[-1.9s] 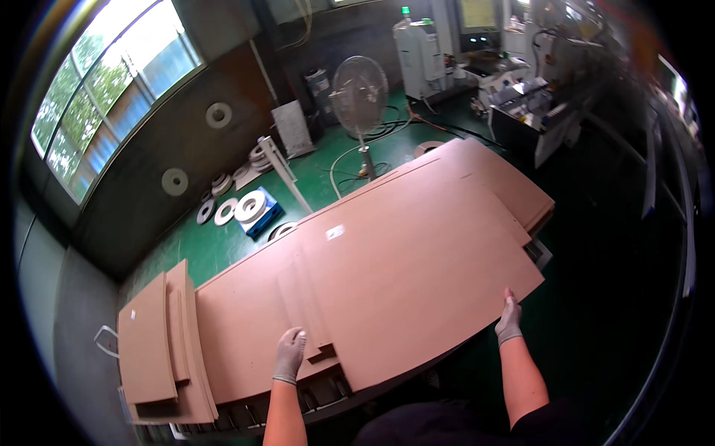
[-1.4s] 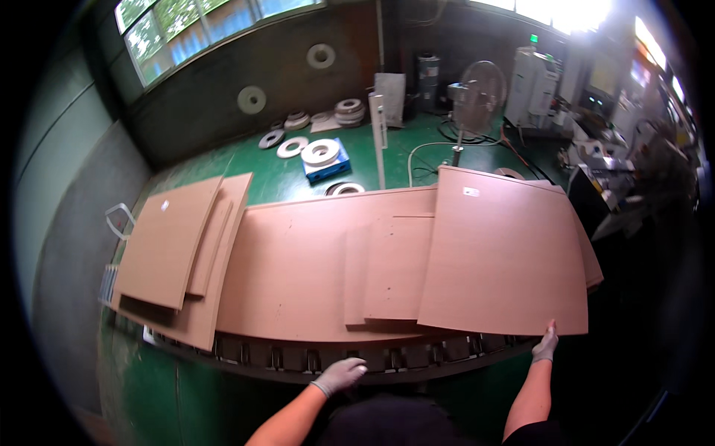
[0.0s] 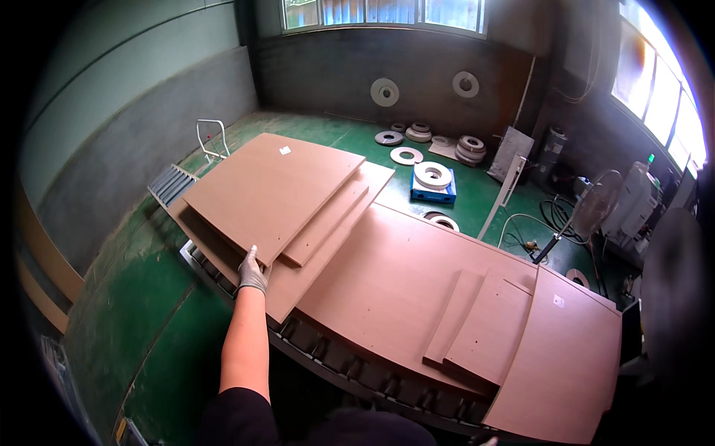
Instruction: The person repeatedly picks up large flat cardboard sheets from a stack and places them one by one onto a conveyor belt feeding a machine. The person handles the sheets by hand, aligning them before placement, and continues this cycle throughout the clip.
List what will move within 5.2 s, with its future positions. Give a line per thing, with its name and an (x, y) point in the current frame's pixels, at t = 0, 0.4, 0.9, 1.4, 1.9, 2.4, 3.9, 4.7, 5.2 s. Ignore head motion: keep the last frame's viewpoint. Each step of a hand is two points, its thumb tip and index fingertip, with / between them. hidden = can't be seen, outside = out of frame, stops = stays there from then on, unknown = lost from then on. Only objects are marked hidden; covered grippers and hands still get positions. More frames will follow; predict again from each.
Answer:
wide brown panel with label and holes: (274, 192) (269, 203) (298, 276) (372, 316) (482, 356) (560, 382) (563, 356) (559, 347) (559, 347)
long brown panel with label: (223, 254) (223, 254) (223, 254) (223, 254) (223, 254) (223, 254) (223, 254) (265, 281) (313, 313)
left hand: (253, 245)/(256, 247) (287, 267)/(289, 269) (341, 385)/(349, 379) (237, 320)/(247, 319) (317, 327)/(312, 334) (446, 354)/(447, 359) (359, 359)/(364, 360) (301, 335)/(309, 333) (256, 320)/(275, 315)
right hand: (495, 434)/(482, 432) (406, 395)/(402, 396) (389, 340)/(381, 343) (472, 390)/(463, 385) (510, 434)/(504, 425) (563, 445)/(558, 442) (569, 423)/(561, 423) (382, 353)/(383, 346) (430, 369)/(422, 365)

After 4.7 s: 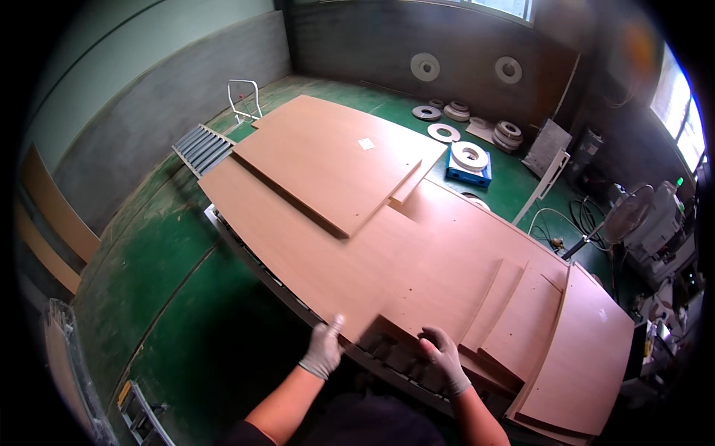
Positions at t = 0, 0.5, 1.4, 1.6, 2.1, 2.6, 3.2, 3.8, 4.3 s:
long brown panel with label: (302, 251) (351, 289) (369, 328) (361, 313) (357, 231) (324, 181) (316, 165) (338, 210) (432, 299)
brown panel with corner holes and label: (324, 167) (324, 167) (324, 167) (324, 167) (324, 167) (324, 167) (366, 144) (406, 185) (487, 248)
left hand: (341, 314)/(348, 312) (291, 295)/(310, 289) (288, 383)/(300, 366) (277, 358)/(287, 339) (291, 231)/(297, 228) (291, 209)/(296, 211) (290, 209)/(293, 218) (294, 233)/(306, 228) (346, 298)/(358, 293)
right hand: (423, 339)/(423, 331) (469, 359)/(461, 354) (507, 366)/(507, 376) (501, 360)/(498, 369) (471, 317)/(466, 319) (397, 246)/(402, 252) (378, 211)/(368, 211) (426, 289)/(424, 290) (497, 396)/(492, 388)

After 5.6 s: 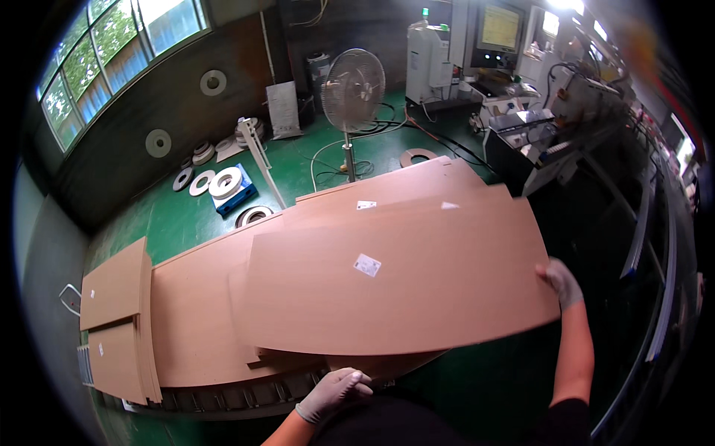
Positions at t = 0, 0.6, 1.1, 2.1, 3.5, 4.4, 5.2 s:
long brown panel with label: (402, 279) (356, 259) (382, 260) stops
brown panel with corner holes and label: (430, 204) (370, 204) stops
long brown panel with label: (114, 284) (114, 284) (114, 284) (154, 355) (534, 315) (584, 210) (548, 169)
left hand: (357, 372)/(369, 381) (220, 376)/(230, 372) (147, 317)/(160, 316) (214, 422)/(221, 410) (482, 364)/(487, 358) (566, 215)/(566, 216) (544, 189)/(540, 188)
right hand: (540, 268)/(533, 265) (366, 311)/(369, 289) (348, 367)/(349, 350) (225, 396)/(227, 388) (574, 407)/(567, 405) (637, 276)/(630, 276) (594, 166)/(594, 171)

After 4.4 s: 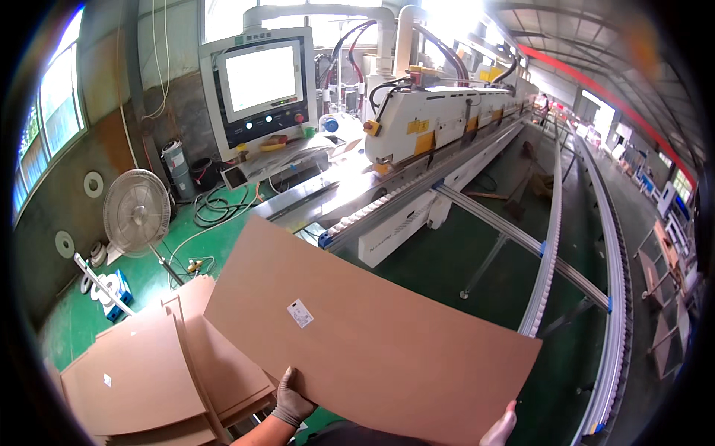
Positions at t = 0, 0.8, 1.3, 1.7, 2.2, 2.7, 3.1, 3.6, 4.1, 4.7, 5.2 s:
long brown panel with label: (357, 340) (316, 246) (295, 244) (294, 238) (312, 225) (332, 211) (357, 196) (375, 184) (391, 184) (413, 176) (430, 167)
left hand: (291, 368)/(310, 359) (295, 310)/(302, 304) (301, 301)/(307, 298) (302, 288)/(307, 288) (242, 318)/(248, 312) (269, 301)/(275, 302) (329, 272)/(333, 288) (338, 222)/(329, 220) (357, 209)/(346, 200) (352, 215)/(342, 201) (344, 219)/(331, 205)
right hand: (513, 404)/(504, 399) (428, 227)/(429, 236) (402, 209)/(403, 217) (409, 216)/(407, 224) (402, 217)/(393, 222) (399, 214)/(389, 219) (428, 197)/(419, 201) (432, 202)/(425, 205) (445, 187)/(439, 191) (427, 197)/(417, 202) (436, 193)/(428, 195)

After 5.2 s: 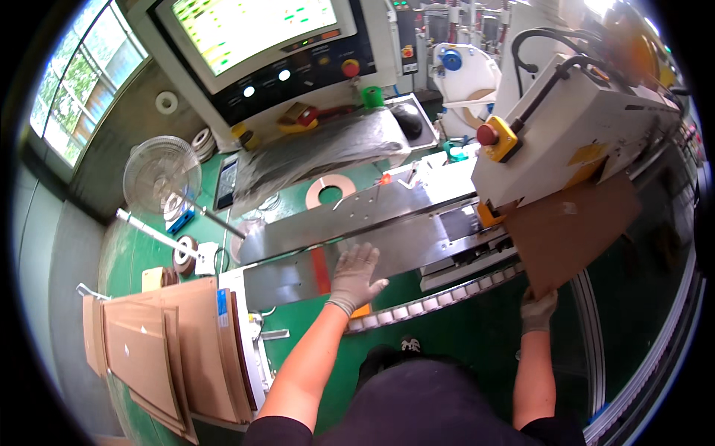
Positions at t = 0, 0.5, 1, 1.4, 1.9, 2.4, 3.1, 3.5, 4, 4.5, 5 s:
long brown panel with label: (140, 359) (140, 359) (140, 359) (140, 359) (140, 359) (139, 370) (149, 371) (171, 368) (227, 354) (311, 315) (365, 290)
long brown panel with label: (570, 229) (581, 244) (581, 244) (581, 244) hidden hidden hidden hidden hidden hidden hidden
left hand: (381, 284)/(372, 251) (276, 309)/(254, 284) (279, 312)/(257, 287) (263, 342)/(259, 330) (186, 430)/(197, 425) (176, 412)/(183, 409) (230, 396)/(242, 393) (196, 404)/(204, 394) (186, 393)/(194, 384) (226, 362)/(234, 350) (255, 365)/(272, 355)
right hand: (551, 283)/(541, 276) outside/(434, 418) outside outside (146, 435)/(153, 428) (149, 429)/(157, 431) (227, 384)/(234, 367) (269, 364)/(268, 361) (392, 348)/(391, 347) (476, 326)/(466, 317) (492, 308)/(479, 297)

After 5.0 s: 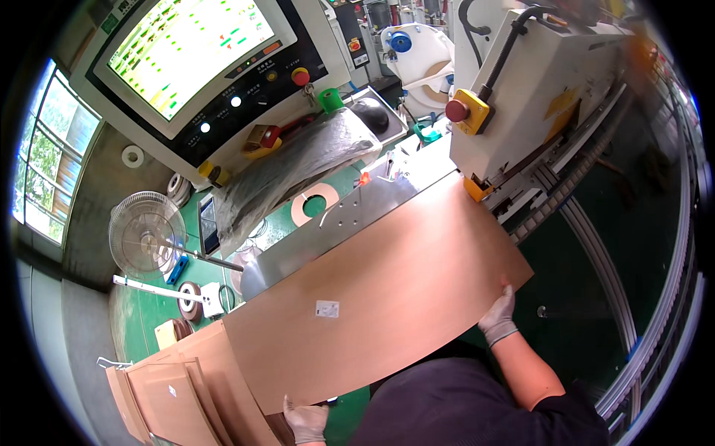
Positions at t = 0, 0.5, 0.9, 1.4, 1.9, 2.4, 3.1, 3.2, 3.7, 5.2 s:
long brown panel with label: (374, 295) (420, 274) (455, 259) (491, 231) (530, 200) (568, 174) hidden hidden hidden hidden
brown panel with corner holes and label: (173, 410) (173, 410) (173, 410) (173, 410) (173, 410) (173, 410) (173, 410) (173, 410) (181, 421) (234, 403)
left hand: (287, 393)/(300, 379) (377, 382)/(387, 378) (364, 309)/(342, 288) (336, 292)/(316, 277) (333, 297)/(320, 283) (335, 291)/(321, 277) (314, 415)/(317, 412) (284, 425)/(292, 421) outside/(236, 443) outside/(230, 440)
right hand: (504, 277)/(488, 270) (561, 231)/(547, 220) (516, 272)/(500, 264) (531, 261)/(516, 254) (528, 271)/(513, 263) (532, 248)/(524, 251) (375, 308)/(394, 306) (372, 306)/(392, 302) (347, 316)/(363, 312) (329, 383)/(333, 382)

